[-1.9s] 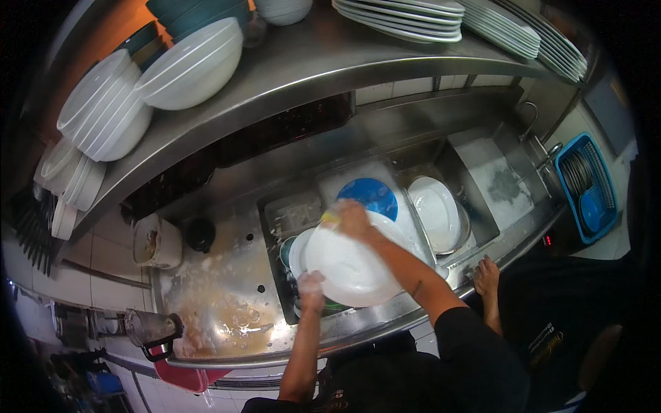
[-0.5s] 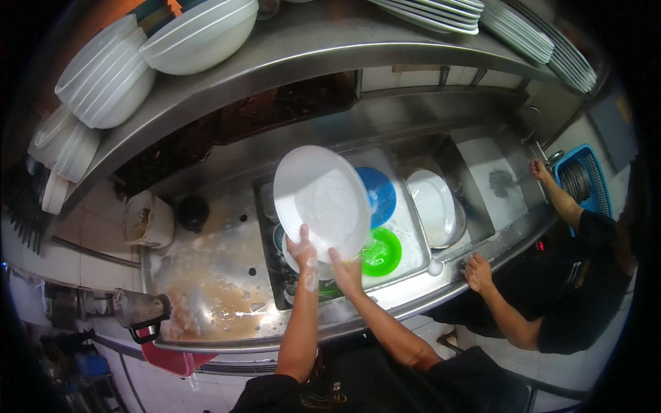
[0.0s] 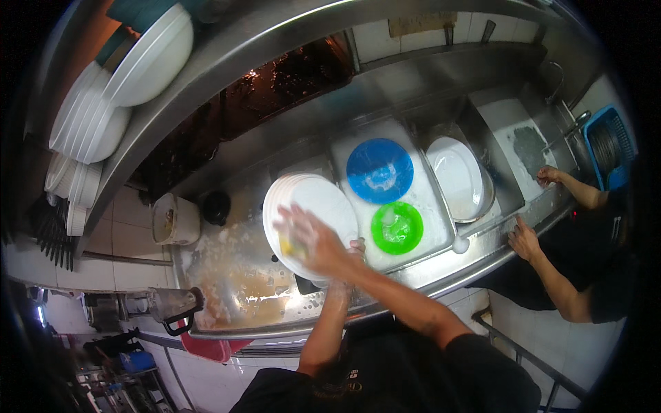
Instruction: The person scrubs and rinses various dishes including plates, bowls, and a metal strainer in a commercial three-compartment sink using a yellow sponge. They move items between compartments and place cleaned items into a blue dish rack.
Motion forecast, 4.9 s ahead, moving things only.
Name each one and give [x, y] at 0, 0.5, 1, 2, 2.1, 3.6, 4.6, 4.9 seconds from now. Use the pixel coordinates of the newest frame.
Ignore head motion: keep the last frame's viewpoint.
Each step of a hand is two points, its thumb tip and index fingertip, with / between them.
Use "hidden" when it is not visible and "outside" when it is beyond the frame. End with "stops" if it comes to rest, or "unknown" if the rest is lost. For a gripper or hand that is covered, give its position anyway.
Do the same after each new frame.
large white plate: [311, 225] [339, 186] [480, 148] [555, 135] stops
yellow sponge: [292, 246] [392, 220] [484, 205] [479, 192] [466, 206] [416, 236] stops
green plastic bowl: [349, 269] [349, 269] [349, 269] [359, 278] [359, 275] [392, 227] stops
large translucent plastic tub: [306, 181] [306, 181] [306, 181] [306, 181] [306, 181] [298, 186] [297, 234] [348, 144]
left hand: [340, 241]/[355, 237] [335, 218]/[329, 213] [418, 209]/[418, 204] [332, 269]/[323, 269] [334, 262]/[324, 262] [317, 197]/[313, 194] [310, 207]/[304, 206] [354, 155]/[351, 143]
right hand: [296, 242]/[289, 216] [371, 223]/[379, 210] [482, 193]/[480, 188] [481, 186]/[477, 185] [465, 207]/[463, 204] [496, 217]/[496, 217] [494, 200]/[489, 203] [489, 195]/[491, 198]

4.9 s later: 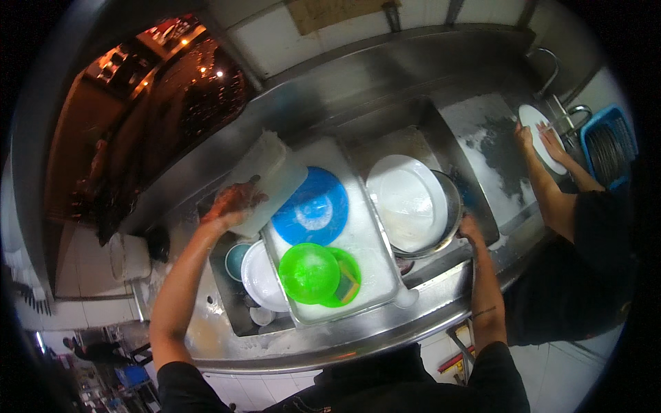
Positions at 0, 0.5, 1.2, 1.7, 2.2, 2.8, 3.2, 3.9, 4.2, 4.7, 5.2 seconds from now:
large translucent plastic tub: [260, 184] [289, 166] stops
large metal strainer: [444, 217] [434, 213] [437, 215] [430, 215] [418, 208] [353, 163] [305, 248] stops
light blue plastic bowl: hidden [458, 196] [449, 225] [479, 238] [493, 284] [355, 280] [382, 282] stops
steel mixing bowl: hidden hidden hidden hidden hidden hidden hidden hidden hidden [409, 264] [442, 238]
small coral bowl: hidden hidden hidden [408, 261] [408, 261] [408, 261] [387, 251] hidden hidden hidden hidden
left hand: [261, 202]/[258, 186] [439, 244]/[429, 227] [432, 244]/[421, 238] [430, 208]/[417, 210] [415, 177]/[405, 189] [343, 178]/[325, 175] [311, 311]/[292, 314] [335, 324]/[326, 312] [330, 328]/[321, 317] [334, 324]/[323, 315] [431, 260]/[430, 238]
right hand: [454, 214]/[457, 215] [450, 206]/[451, 208] [450, 200]/[453, 211] [472, 249]/[489, 245] [489, 307]/[501, 298] [380, 289]/[382, 280] [391, 252]/[396, 250] [398, 240]/[406, 243] [396, 250]/[402, 249] [415, 243]/[424, 243] [435, 225]/[452, 212]

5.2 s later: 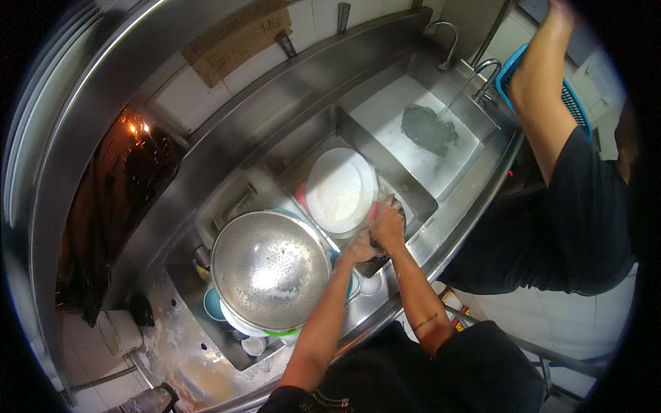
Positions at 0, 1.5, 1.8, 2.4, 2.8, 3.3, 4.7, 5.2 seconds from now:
steel mixing bowl: [384, 225] [277, 271] stops
small pink bowl: [302, 195] [313, 206] [324, 177] [278, 279] [278, 279] [278, 279] [278, 279] hidden
dark yellow plastic bowl: [201, 271] [201, 271] [201, 271] [201, 271] [201, 271] [201, 271] hidden [175, 240]
left hand: [382, 247]/[376, 229] [315, 322]/[310, 311] [261, 327]/[247, 319] [241, 319]/[229, 315] [232, 346]/[230, 339] [246, 344]/[246, 341] [224, 259]/[209, 259] [183, 245]/[165, 243]
right hand: [376, 216]/[388, 200] [314, 199]/[326, 192] [331, 185]/[341, 172] [377, 212]/[382, 212] [381, 210]/[386, 210] [383, 211]/[386, 208] [370, 315]/[375, 311] [330, 324]/[336, 300]

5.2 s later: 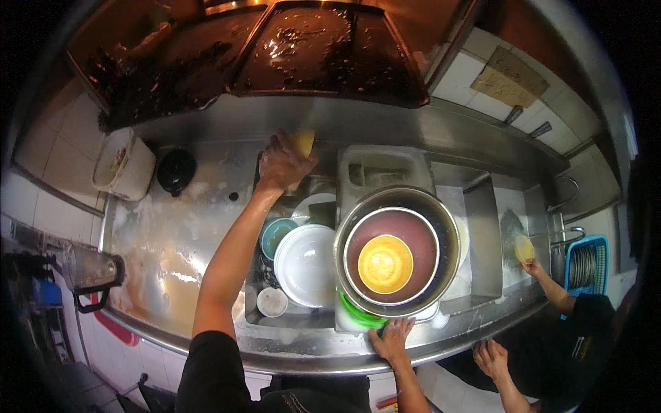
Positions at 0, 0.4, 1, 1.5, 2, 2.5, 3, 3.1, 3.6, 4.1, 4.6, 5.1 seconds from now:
yellow sponge: hidden hidden hidden hidden hidden hidden hidden hidden hidden hidden [438, 320] [302, 272]
dark yellow plastic bowl: [301, 145] [414, 169] stops
small steel pot: [292, 186] [291, 188] [290, 189] [360, 147] [387, 166] stops
clear rectangular plastic container: hidden hidden hidden hidden hidden hidden hidden hidden [288, 178] [288, 274] [298, 306] [325, 229]
left hand: [310, 157]/[286, 137] [305, 169]/[304, 155] [286, 179]/[279, 178] [340, 124]/[334, 121] [300, 193]/[299, 182] [322, 184]/[321, 174] [334, 191]/[333, 182] [331, 192]/[330, 184] [293, 177]/[293, 172] [269, 299]/[270, 299] [290, 332]/[281, 321] [298, 246]/[304, 234]
right hand: [372, 331]/[393, 313] [366, 330]/[383, 306] [368, 333]/[383, 313] [397, 314]/[409, 302] [394, 318]/[405, 306] [393, 320]/[406, 306] [393, 324]/[403, 308] [391, 322]/[403, 305] [379, 316]/[382, 304] [353, 293]/[358, 281] [447, 306]/[456, 287] [300, 283]/[299, 258]

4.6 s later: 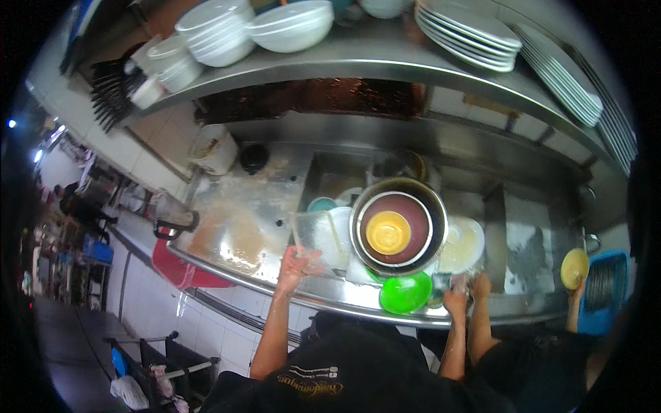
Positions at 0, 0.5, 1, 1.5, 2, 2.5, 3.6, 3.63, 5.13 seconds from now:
yellow sponge: [437, 300] [323, 213] [327, 167] [323, 189] [325, 166] [296, 170] [316, 171] [313, 171] [319, 158]
clear rectangular plastic container: [318, 241] [347, 196] [344, 213] [330, 227] [341, 206] [304, 188] [308, 211] [304, 208] [324, 199]
left hand: [308, 257]/[305, 250] [327, 204]/[332, 199] [322, 210]/[323, 203] [301, 184]/[290, 170] [315, 196]/[317, 188] [299, 183]/[301, 183] [306, 182]/[304, 184] [303, 180]/[301, 182] [311, 174]/[312, 172]
right hand: [445, 287]/[457, 273] [320, 221]/[322, 204] [325, 172]/[327, 163] [319, 192]/[325, 194] [321, 173]/[322, 167] [292, 169]/[300, 167] [316, 177]/[319, 173] [314, 178]/[317, 175] [324, 158]/[331, 154]

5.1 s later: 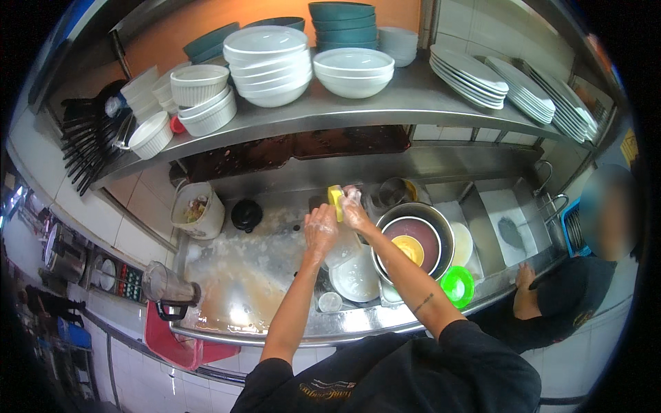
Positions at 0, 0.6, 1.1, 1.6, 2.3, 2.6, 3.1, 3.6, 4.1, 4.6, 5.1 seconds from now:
yellow sponge: [336, 200] [343, 218] [342, 235] [350, 233] [362, 225] [395, 243] [446, 265] [387, 299] [380, 288] [374, 280] [342, 289]
yellow plastic bowl: [406, 252] [406, 252] [406, 252] [406, 252] [406, 252] [406, 252] [388, 258] [390, 234] [347, 301] [363, 297] [352, 290]
clear rectangular plastic container: [339, 240] [332, 234] [325, 243] [334, 250] [334, 241] [367, 235] [530, 228] hidden hidden hidden hidden
left hand: [336, 216]/[336, 215] [321, 215]/[319, 210] [309, 220]/[307, 217] [314, 228]/[313, 221] [329, 227]/[329, 225] [350, 226]/[349, 221] [378, 255]/[372, 245] [374, 241]/[367, 236] [333, 303]/[326, 305] [349, 294]/[343, 293] [325, 291]/[330, 290]
right hand: [342, 199]/[345, 194] [342, 220]/[345, 213] [345, 223]/[346, 227] [349, 221]/[354, 233] [356, 219]/[359, 227] [393, 238]/[394, 237] [455, 262]/[449, 261] [394, 301]/[389, 294] [380, 293]/[379, 288] [373, 286]/[370, 279] [341, 297]/[338, 290]

